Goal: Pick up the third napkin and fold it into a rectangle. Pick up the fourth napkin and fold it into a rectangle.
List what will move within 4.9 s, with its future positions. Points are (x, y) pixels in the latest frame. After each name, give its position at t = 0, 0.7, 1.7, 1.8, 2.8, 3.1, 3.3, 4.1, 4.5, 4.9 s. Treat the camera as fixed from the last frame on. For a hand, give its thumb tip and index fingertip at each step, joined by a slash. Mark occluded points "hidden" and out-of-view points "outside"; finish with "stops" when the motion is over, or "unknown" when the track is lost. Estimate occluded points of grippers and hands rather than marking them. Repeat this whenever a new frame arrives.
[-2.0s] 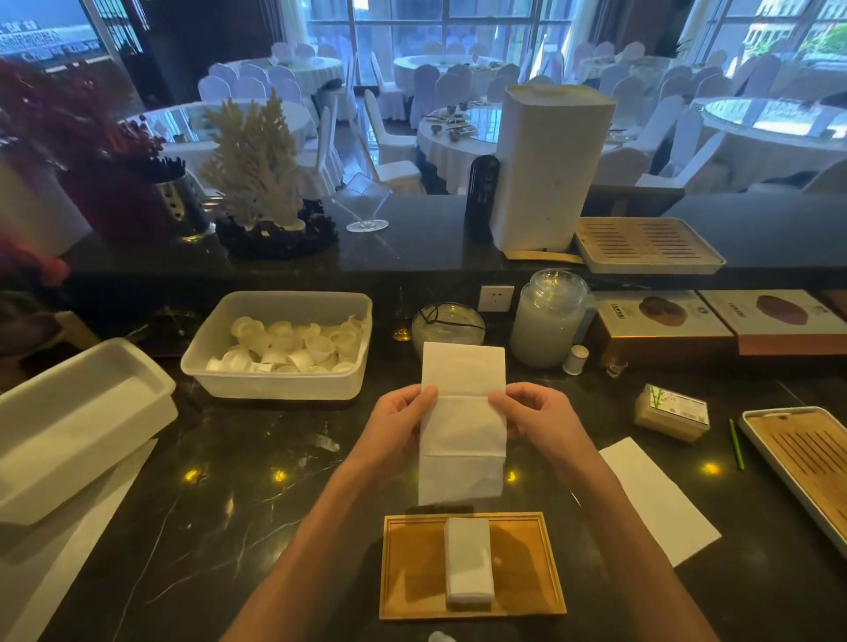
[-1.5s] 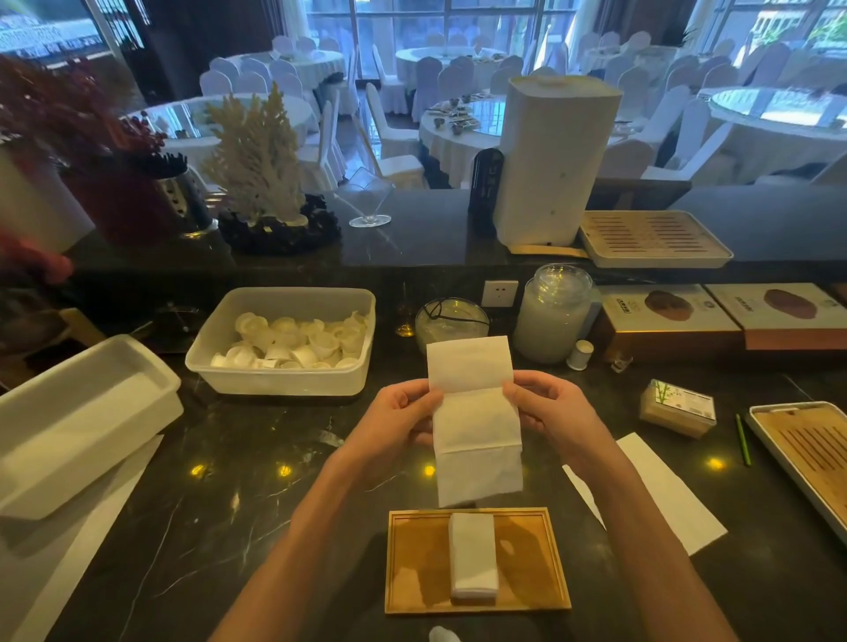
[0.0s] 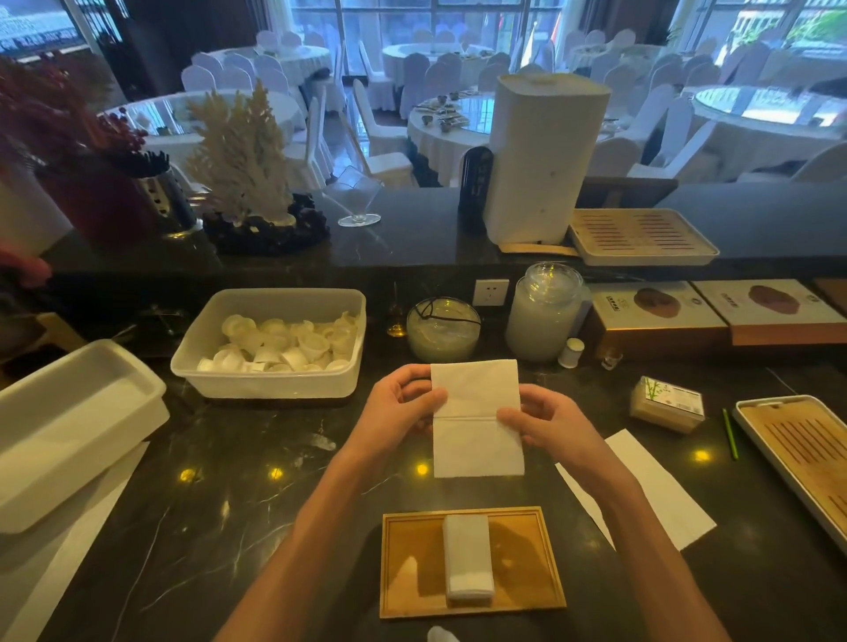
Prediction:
white paper napkin: (476, 418) (482, 415) (473, 446) (472, 451) (470, 552) (470, 553) (466, 550) (471, 560) stops
white paper napkin: (644, 492) (644, 492) (644, 492) (644, 492) (644, 492) (644, 492) (644, 492) (696, 471) (693, 464) (643, 436)
left hand: (446, 388)/(444, 370) (447, 402)/(454, 405) (462, 430)/(459, 428) (458, 429)/(458, 428) (456, 537)/(449, 535) (450, 539)/(430, 522) (466, 565)/(460, 536) (612, 479)/(591, 484) (606, 506)/(567, 486) (523, 459)/(544, 467)
right hand: (499, 403)/(496, 384) (503, 399)/(498, 396) (483, 417)/(494, 372) (483, 419)/(489, 379) (490, 541)/(496, 529) (502, 537)/(493, 535) (490, 543)/(478, 541) (680, 468)/(677, 469) (664, 468)/(663, 468) (615, 443)/(609, 431)

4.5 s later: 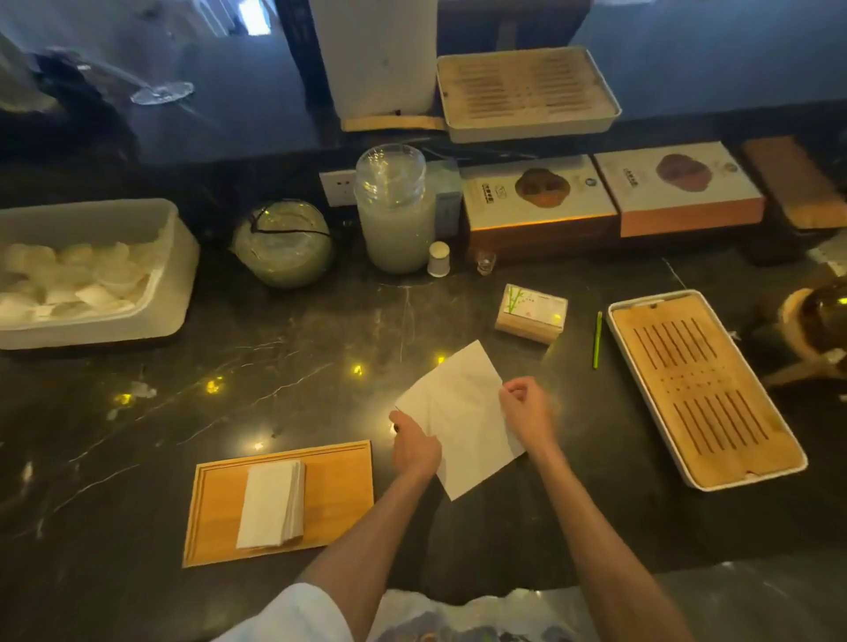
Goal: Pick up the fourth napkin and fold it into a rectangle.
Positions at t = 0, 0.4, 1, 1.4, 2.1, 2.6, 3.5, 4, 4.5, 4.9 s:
white paper napkin: (462, 418) (288, 446) (66, 505) outside (64, 516) (81, 488) (58, 527) (69, 516) (126, 476) (134, 489)
left hand: (436, 435)/(404, 415) (284, 420)/(322, 422) (138, 442)/(161, 429) (64, 436)/(59, 437) (200, 454)/(201, 387) (149, 403)/(174, 390) (62, 415)/(128, 391) (105, 442)/(131, 407) (126, 434)/(150, 416) (128, 439)/(139, 422)
right hand: (504, 390)/(504, 390) (398, 391)/(405, 372) (284, 434)/(296, 424) (289, 397)/(256, 394) (208, 419)/(162, 396) (222, 407)/(224, 401) (217, 395)/(198, 393) (190, 393)/(190, 378) (214, 428)/(217, 413) (236, 430)/(196, 429)

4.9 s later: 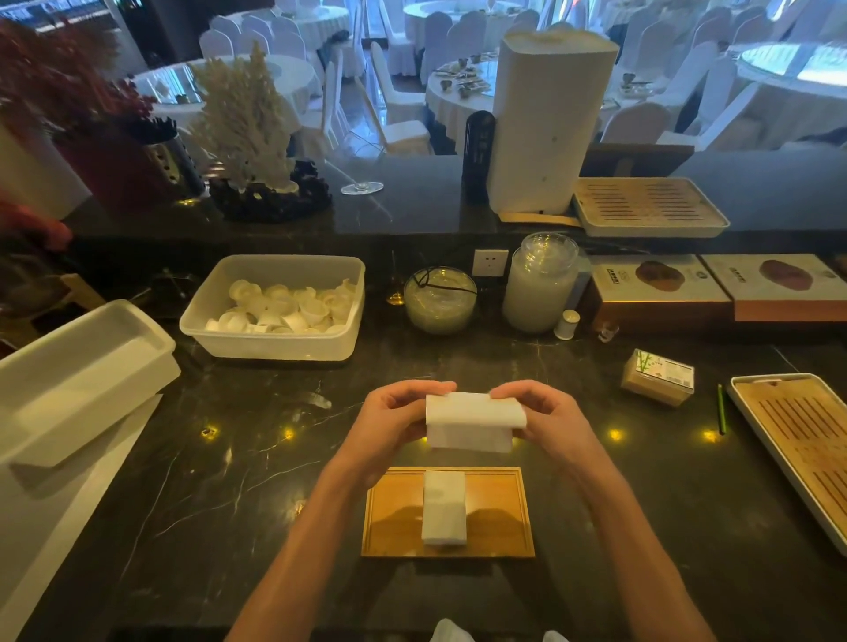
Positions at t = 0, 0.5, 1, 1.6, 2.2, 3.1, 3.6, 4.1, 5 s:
white paper napkin: (474, 420) (473, 403) (460, 423) (445, 484) (444, 502) stops
stack of folded white napkins: (445, 510) (445, 510) (445, 510) (445, 510) (445, 510) (441, 489) stops
left hand: (439, 396)/(451, 384) (451, 405)/(448, 387) (446, 405)/(445, 405) (430, 476)/(427, 482) (421, 485)/(414, 489) (439, 514)/(435, 484) (440, 512)/(433, 482) (435, 510)/(426, 489) (448, 521)/(443, 497)
right hand: (500, 405)/(490, 394) (508, 367)/(493, 355) (458, 404)/(469, 357) (459, 481)/(457, 470) (478, 486)/(481, 477) (459, 498)/(469, 462) (453, 499)/(449, 462) (459, 490)/(478, 464) (475, 476)/(453, 492)

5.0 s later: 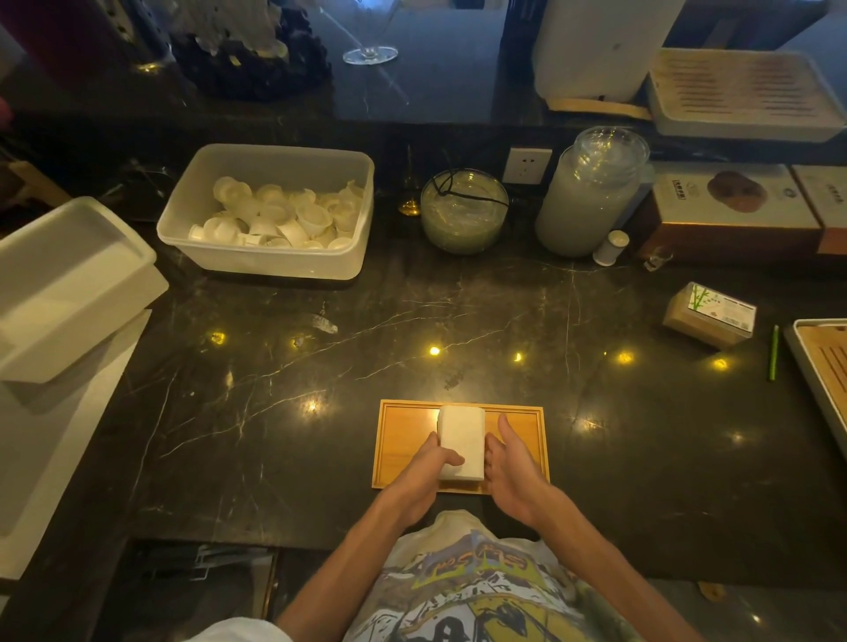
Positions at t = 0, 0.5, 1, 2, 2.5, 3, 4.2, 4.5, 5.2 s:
white paper napkin: (462, 442) (461, 445) (460, 444) (460, 444) (470, 250) stops
rectangular wooden tray: (461, 449) (461, 449) (461, 449) (461, 449) (461, 448) (463, 431) (466, 316) (467, 291) (465, 288)
stack of folded white napkins: (462, 446) (461, 449) (461, 448) (460, 448) (469, 257) stops
left hand: (464, 464)/(458, 436) (460, 469)/(462, 438) (460, 453)/(461, 427) (453, 454)/(446, 424) (391, 441)/(386, 423) (378, 447)/(382, 444) (425, 368)/(421, 330) (431, 339)/(422, 304) (426, 350)/(413, 312)
right hand: (496, 419)/(468, 430) (491, 423)/(461, 432) (488, 409)/(455, 424) (492, 410)/(467, 415) (527, 442)/(529, 429) (547, 448)/(547, 435) (503, 365)/(512, 331) (498, 341)/(508, 308) (493, 363)/(511, 319)

